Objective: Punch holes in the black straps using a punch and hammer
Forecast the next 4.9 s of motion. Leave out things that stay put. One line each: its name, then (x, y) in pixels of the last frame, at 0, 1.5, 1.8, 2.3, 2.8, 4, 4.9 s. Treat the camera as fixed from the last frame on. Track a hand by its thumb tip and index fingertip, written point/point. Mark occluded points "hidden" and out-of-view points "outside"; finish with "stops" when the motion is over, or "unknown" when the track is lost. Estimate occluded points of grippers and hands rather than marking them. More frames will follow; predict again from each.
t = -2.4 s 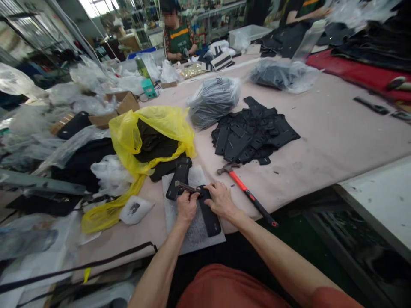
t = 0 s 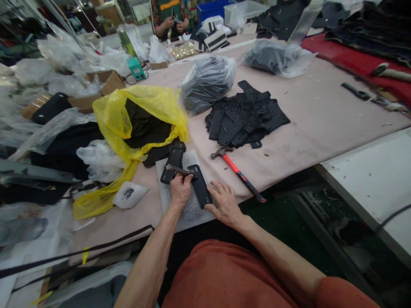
claw hammer with red and black handle: (238, 173) (238, 173) (237, 173) (286, 113) (249, 170) (235, 176) (235, 176)
metal hole punch: (180, 170) (195, 180) (196, 178) (198, 175) (198, 175) (192, 177) (183, 174)
black strap: (200, 187) (195, 170) stops
left hand: (190, 175)/(191, 173) (198, 183)/(201, 179) (199, 185)/(201, 181) (198, 185)/(200, 183) (198, 185)/(200, 183) (198, 183)/(200, 178) (191, 180)/(193, 177)
right hand: (207, 206)/(206, 188) (215, 180)/(214, 169) (237, 175)/(238, 173) (271, 139)/(262, 147) (247, 172)/(253, 180) (206, 183)/(201, 174) (204, 187)/(200, 182)

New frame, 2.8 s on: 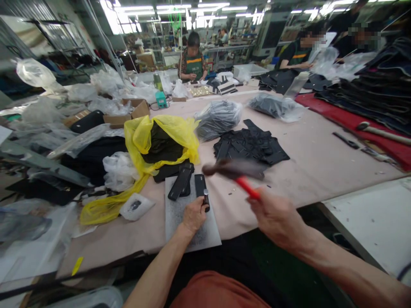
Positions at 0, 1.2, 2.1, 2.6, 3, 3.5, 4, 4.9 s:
claw hammer with red and black handle: (256, 196) (240, 203) stops
metal hole punch: (205, 196) (200, 197) (192, 192) (193, 192) (194, 193) (194, 193) (196, 206) (196, 208)
left hand: (205, 206)/(206, 204) (205, 203)/(207, 199) (198, 199)/(200, 196) (198, 201)/(200, 198) (198, 202)/(200, 197) (198, 201)/(201, 198) (205, 205)/(206, 200) (205, 207)/(207, 204)
right hand: (255, 195)/(259, 203) (212, 205)/(208, 195) (210, 208)/(207, 203) (211, 209)/(208, 210) (212, 205)/(213, 205) (212, 208)/(210, 206) (212, 209)/(210, 205) (213, 209)/(211, 199)

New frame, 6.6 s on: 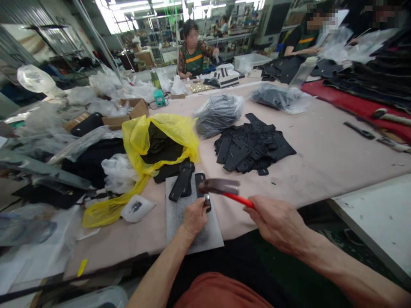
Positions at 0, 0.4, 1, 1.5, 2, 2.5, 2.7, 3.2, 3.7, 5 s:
metal hole punch: (207, 200) (206, 203) (205, 200) (200, 200) (188, 197) (184, 202) (185, 206) (181, 211) (174, 207) (177, 207)
black strap: (202, 191) (202, 191) (202, 191) (203, 190) (203, 190) (203, 190) (203, 190) (203, 190) (203, 189) (177, 190)
left hand: (205, 206)/(208, 203) (205, 206)/(208, 205) (205, 206)/(208, 202) (203, 202)/(205, 199) (199, 200)/(200, 199) (194, 203)/(195, 203) (193, 205)/(195, 205) (189, 210)/(191, 211) (185, 209)/(186, 207) (185, 210)/(187, 207)
right hand: (248, 208)/(252, 213) (248, 213)/(254, 220) (246, 203)/(247, 206) (212, 209)/(208, 201) (213, 206)/(209, 200) (208, 210)/(203, 204) (206, 211)/(202, 209) (212, 210)/(206, 209) (202, 198)/(208, 193) (180, 185)/(174, 183)

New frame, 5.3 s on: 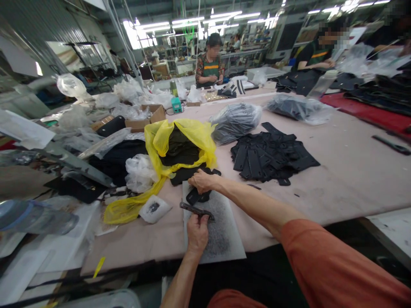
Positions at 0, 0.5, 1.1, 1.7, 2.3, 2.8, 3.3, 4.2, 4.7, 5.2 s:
claw hammer with red and black handle: (265, 204) (265, 204) (265, 204) (265, 204) (265, 204) (269, 221) outside (279, 202) (260, 204) (260, 209)
metal hole punch: (196, 210) (196, 211) (201, 203) (216, 197) (219, 197) (223, 197) (225, 194) (225, 197) (225, 198) (211, 186)
black strap: (209, 174) (229, 200) (227, 226) stops
left hand: (205, 215)/(206, 213) (206, 215)/(206, 212) (212, 207)/(212, 205) (224, 201)/(225, 198) (225, 201)/(228, 198) (224, 203)/(226, 201) (224, 203)/(226, 202) (224, 203)/(226, 202) (229, 203)/(229, 199) (218, 194)/(219, 194)
right hand: (199, 190)/(194, 186) (231, 191)/(231, 186) (233, 218)/(231, 210) (234, 217)/(232, 209) (237, 215)/(234, 208) (263, 221)/(265, 220) outside/(371, 151) (275, 201)/(281, 209) (247, 209)/(246, 194) (230, 227)/(230, 206)

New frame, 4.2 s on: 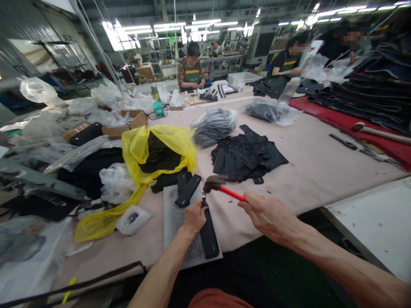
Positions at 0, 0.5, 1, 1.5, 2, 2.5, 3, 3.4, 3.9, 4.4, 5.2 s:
claw hammer with red and black handle: (247, 201) (237, 203) (238, 208) (238, 208) (238, 208) (238, 208) (238, 208) (238, 208) (238, 208) (277, 168) (308, 193)
metal hole punch: (204, 199) (203, 201) (189, 190) (190, 204) (188, 205) (194, 212) (195, 213) (198, 213) (203, 212) (204, 208) (206, 207)
black strap: (208, 231) (208, 231) (207, 228) (207, 226) (201, 204) stops
left hand: (203, 206)/(205, 204) (206, 206)/(207, 202) (196, 198)/(197, 198) (199, 209)/(202, 207) (197, 211)/(200, 208) (202, 216)/(204, 212) (204, 216)/(206, 212) (204, 217)/(207, 212) (205, 217)/(208, 212) (205, 219)/(207, 216) (206, 218)/(207, 216)
right hand: (239, 202)/(246, 208) (223, 210)/(222, 195) (208, 229)/(208, 208) (210, 239)/(210, 215) (209, 224)/(207, 206) (206, 224)/(209, 209) (207, 225)/(210, 209) (208, 224)/(210, 209) (240, 213)/(241, 209) (272, 185)/(265, 191) (279, 208)/(271, 212)

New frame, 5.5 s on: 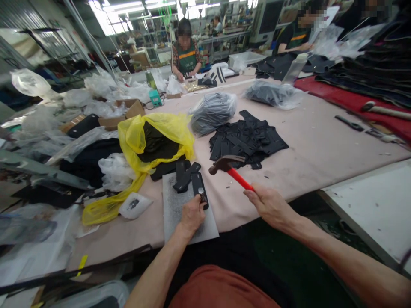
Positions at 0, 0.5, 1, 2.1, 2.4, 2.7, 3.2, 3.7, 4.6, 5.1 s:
claw hammer with red and black handle: (252, 190) (236, 199) (236, 199) (236, 199) (236, 199) (236, 199) (236, 199) (236, 199) (237, 201) (252, 192)
metal hole punch: (201, 194) (198, 197) (185, 192) (186, 196) (194, 204) (192, 203) (194, 203) (196, 202) (200, 200) (203, 199)
left hand: (203, 204)/(204, 202) (201, 203)/(203, 198) (193, 199)/(195, 196) (193, 201)/(196, 198) (200, 206)/(202, 202) (199, 204)/(201, 200) (201, 204)/(203, 200) (201, 204)/(203, 200) (202, 205)/(204, 203) (202, 205)/(204, 204)
right hand: (245, 193)/(251, 201) (209, 206)/(206, 195) (207, 209)/(205, 201) (208, 211)/(208, 205) (209, 210)/(208, 205) (210, 210)/(209, 205) (210, 210)/(209, 205) (210, 210)/(209, 205) (230, 192)/(232, 195) (242, 197)/(242, 199)

